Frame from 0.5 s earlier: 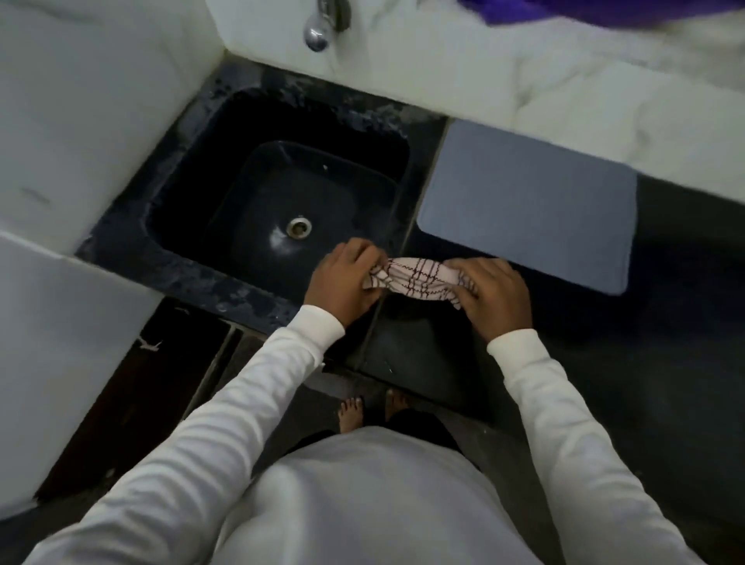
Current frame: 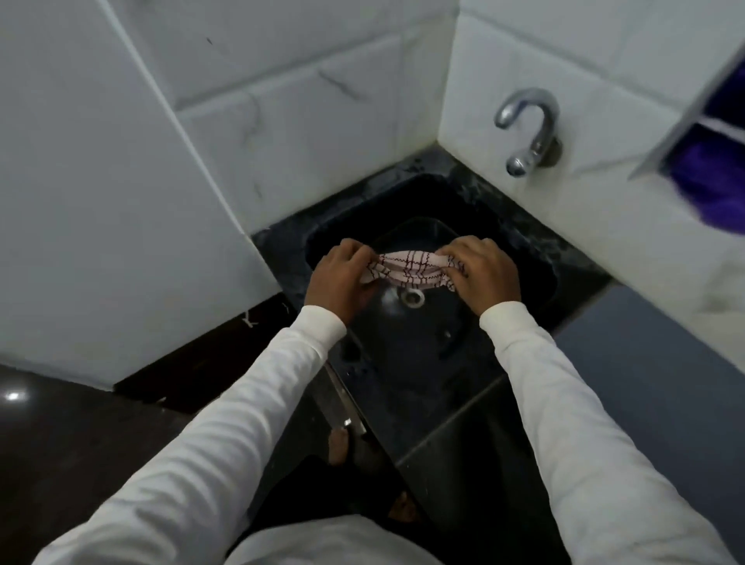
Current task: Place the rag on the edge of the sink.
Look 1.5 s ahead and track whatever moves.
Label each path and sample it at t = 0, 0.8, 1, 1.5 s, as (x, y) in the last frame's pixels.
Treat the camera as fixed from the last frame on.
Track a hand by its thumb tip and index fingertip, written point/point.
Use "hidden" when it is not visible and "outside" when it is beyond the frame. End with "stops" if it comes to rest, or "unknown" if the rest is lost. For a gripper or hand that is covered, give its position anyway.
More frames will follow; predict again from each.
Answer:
pink plaid rag: (412, 269) (323, 194) stops
left hand: (377, 283)/(370, 263) (301, 215)/(304, 212) (302, 217)/(304, 221) (296, 229)/(297, 224)
right hand: (448, 273)/(442, 255) (347, 191)/(340, 187) (343, 197)/(339, 199) (356, 217)/(339, 198)

